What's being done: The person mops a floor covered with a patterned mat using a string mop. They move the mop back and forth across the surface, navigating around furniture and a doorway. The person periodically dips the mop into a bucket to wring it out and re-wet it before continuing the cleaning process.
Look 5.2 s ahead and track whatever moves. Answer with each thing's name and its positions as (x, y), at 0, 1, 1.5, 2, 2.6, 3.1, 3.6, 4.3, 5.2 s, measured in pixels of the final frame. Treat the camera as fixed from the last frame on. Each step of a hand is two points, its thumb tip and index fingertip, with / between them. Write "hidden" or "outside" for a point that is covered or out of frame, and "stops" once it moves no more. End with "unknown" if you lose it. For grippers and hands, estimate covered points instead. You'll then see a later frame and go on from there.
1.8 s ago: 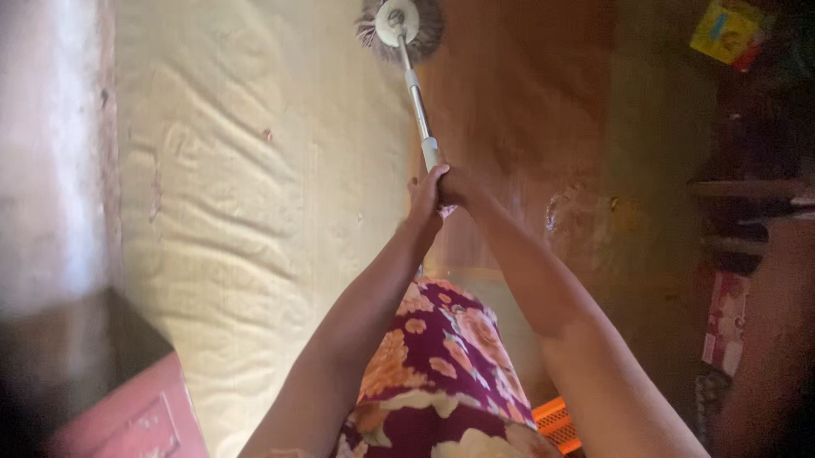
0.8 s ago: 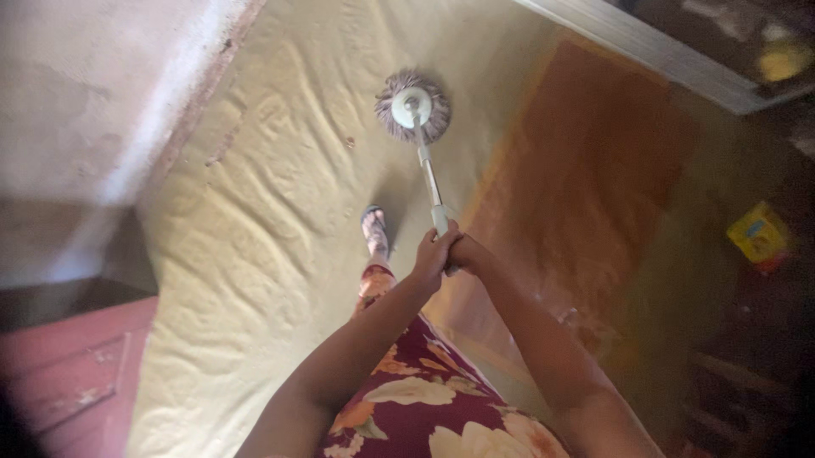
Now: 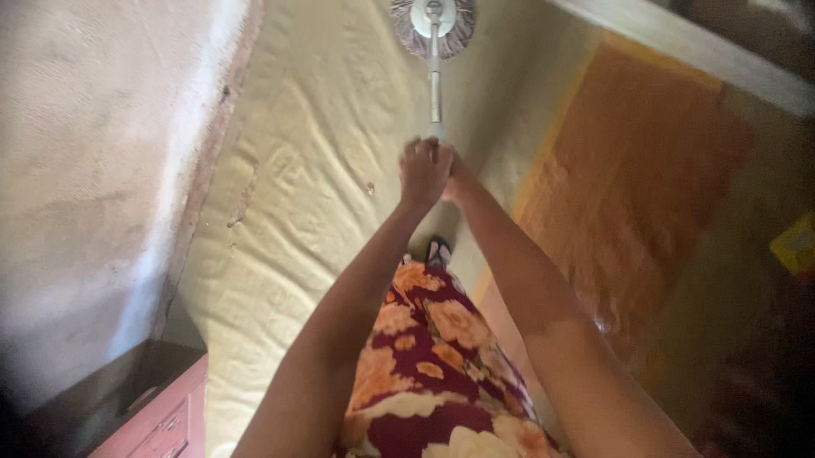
string mop with metal handle: (436, 70) (374, 15) outside outside (310, 65) (318, 155) (260, 69) (373, 180) (358, 136)
left hand: (445, 149)/(434, 141) (439, 114)/(436, 105) (407, 54)/(392, 70) (363, 1)/(366, 10) (421, 164)/(408, 169) (432, 225)/(419, 226) (337, 145)/(333, 148) (493, 297)/(471, 300) (427, 223)/(423, 231)
right hand: (422, 148)/(424, 149) (395, 141)/(400, 137) (377, 73)/(384, 72) (349, 48)/(353, 46) (379, 177)/(378, 169) (380, 216)/(376, 206) (304, 147)/(302, 140) (425, 265)/(420, 254) (383, 214)/(380, 205)

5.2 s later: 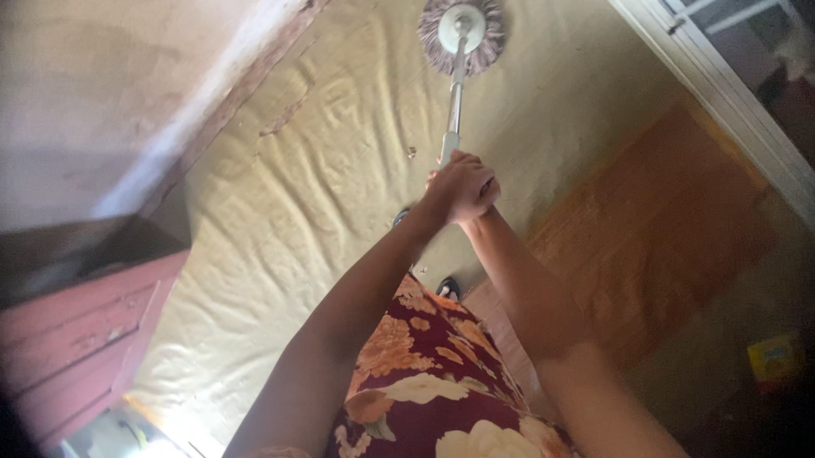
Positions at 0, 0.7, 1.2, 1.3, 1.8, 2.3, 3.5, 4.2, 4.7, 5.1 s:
string mop with metal handle: (457, 79) (375, 206) (329, 135) (321, 116) (326, 164) (349, 328) (327, 287) (331, 398) (397, 277) (394, 315)
left hand: (495, 187)/(486, 194) (505, 332)/(485, 315) (426, 238)/(416, 237) (408, 212)/(404, 211) (395, 289)/(391, 292) outside (330, 438)/(323, 438) outside (353, 402)/(355, 395) (348, 448)/(346, 440)
right hand: (440, 169)/(438, 161) (447, 278)/(446, 268) (395, 213)/(394, 205) (378, 195)/(377, 187) (361, 262)/(360, 253) (396, 385)/(397, 374) (322, 351)/(324, 342) (306, 430)/(310, 420) (347, 320)/(350, 313) (354, 363)/(356, 354)

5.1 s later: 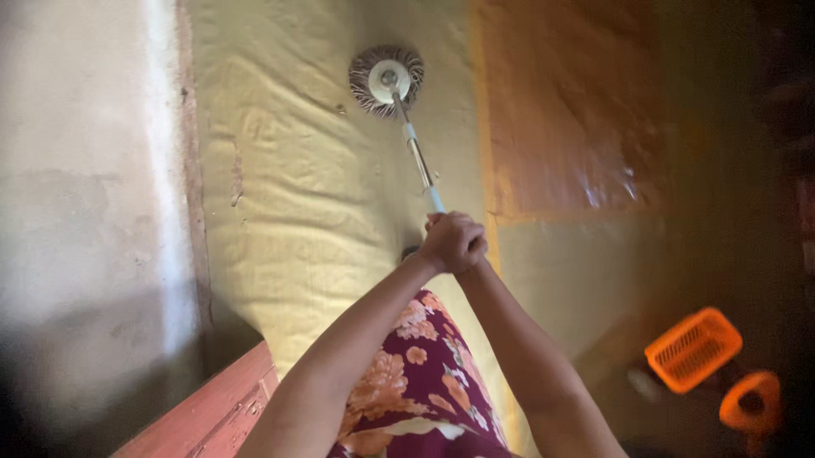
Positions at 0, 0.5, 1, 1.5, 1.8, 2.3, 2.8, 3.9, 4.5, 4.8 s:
string mop with metal handle: (407, 127) (483, 290) (492, 245) (508, 106) (519, 137) (545, 318) (573, 302) (547, 307) (516, 323) (574, 256)
left hand: (482, 245)/(475, 245) outside/(561, 457) (569, 383)/(540, 373) (540, 204)/(530, 206) (551, 267)/(536, 267) outside outside/(593, 457) outside/(541, 451) (493, 457)/(478, 453) (556, 370)/(538, 367)
right hand: (436, 228)/(432, 224) (502, 370)/(506, 362) (477, 307)/(474, 296) (473, 184)/(468, 187) (482, 230)/(478, 230) (519, 405)/(519, 399) (534, 366)/(525, 358) (536, 389)/(525, 375) (460, 376)/(454, 374) (514, 309)/(506, 310)

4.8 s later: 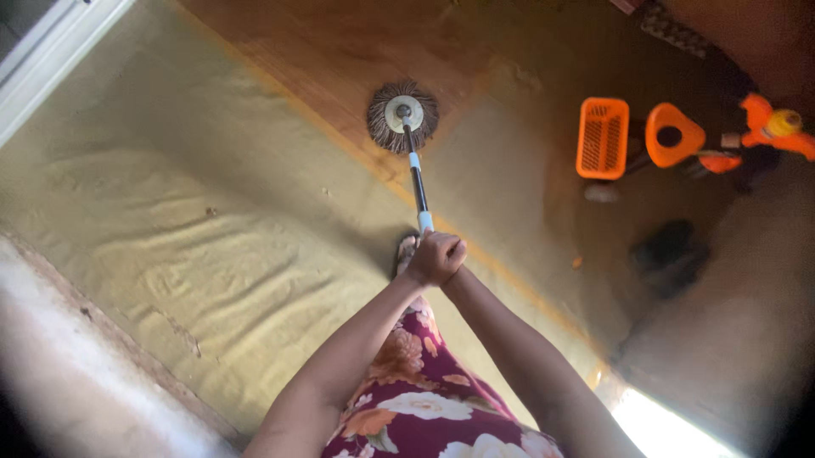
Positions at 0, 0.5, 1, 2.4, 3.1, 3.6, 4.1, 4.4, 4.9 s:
string mop with metal handle: (414, 156) (415, 43) (441, 133) (502, 18) (523, 193) (537, 168) (596, 87) (582, 120) (537, 262)
left hand: (462, 243)/(453, 253) (465, 109)/(459, 120) (500, 246)/(490, 249) (527, 102)/(516, 108) (559, 328)/(540, 319) (549, 262)/(532, 266) (602, 172)/(582, 178) (579, 213)/(562, 217) (516, 403)/(506, 391)
right hand: (426, 230)/(423, 236) (438, 121)/(434, 129) (470, 225)/(463, 228) (490, 107)/(486, 110) (506, 281)/(513, 282) (489, 241)/(490, 240) (551, 166)/(545, 166) (534, 201)/(524, 199) (510, 372)/(495, 355)

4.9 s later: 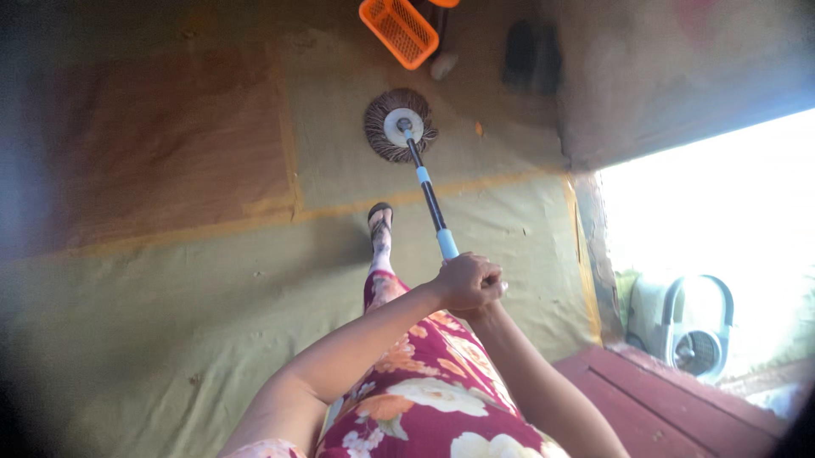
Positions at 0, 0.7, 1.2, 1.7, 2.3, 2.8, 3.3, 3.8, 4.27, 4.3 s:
string mop with metal handle: (422, 172) (420, 109) (448, 135) (545, 255) (544, 154) (570, 87) (561, 110) (555, 71) (538, 1) (538, 1)
left hand: (499, 285)/(487, 283) (465, 197)/(456, 207) (509, 235)/(498, 241) (640, 375)/(627, 359) (633, 252)/(628, 245) (727, 135)/(704, 129) (662, 201)/(653, 199) (626, 159)/(622, 156) (593, 85)/(588, 83) (594, 87)/(589, 85)
right hand: (488, 262)/(468, 262) (426, 195)/(416, 198) (465, 222)/(453, 221) (598, 331)/(573, 311) (556, 225)/(547, 220) (612, 129)/(601, 130) (575, 188)/(564, 189) (554, 166)/(549, 166) (526, 117)/(521, 114) (527, 120)/(522, 117)

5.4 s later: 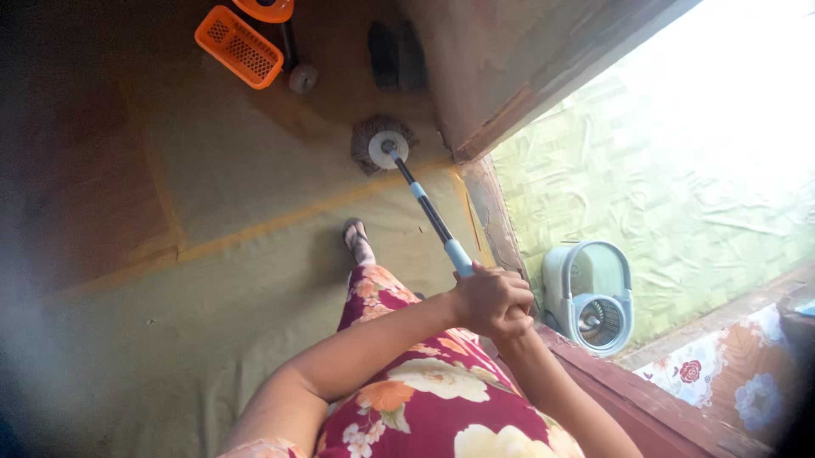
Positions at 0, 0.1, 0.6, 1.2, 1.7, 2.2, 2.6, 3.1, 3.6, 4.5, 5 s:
string mop with metal handle: (416, 188) (422, 191) (398, 137) (322, 158) (216, 153) (343, 195) (334, 212) (209, 233) (233, 269) (246, 341) (161, 396)
left hand: (521, 320)/(516, 310) (520, 315)/(520, 305) (457, 193)/(448, 206) (394, 198)/(391, 214) (325, 183)/(289, 183) (516, 165)/(481, 144) (472, 144)/(457, 150) (300, 181)/(301, 188) (341, 230)/(350, 232) (336, 267)/(327, 274) (237, 337)/(243, 341)
right hand: (476, 273)/(464, 261) (473, 273)/(466, 269) (438, 208)/(444, 217) (388, 222)/(391, 230) (290, 182)/(296, 195) (452, 194)/(456, 194) (435, 176)/(439, 174) (311, 216)/(314, 210) (358, 262)/(355, 254) (359, 275)/(348, 269) (278, 335)/(268, 328)

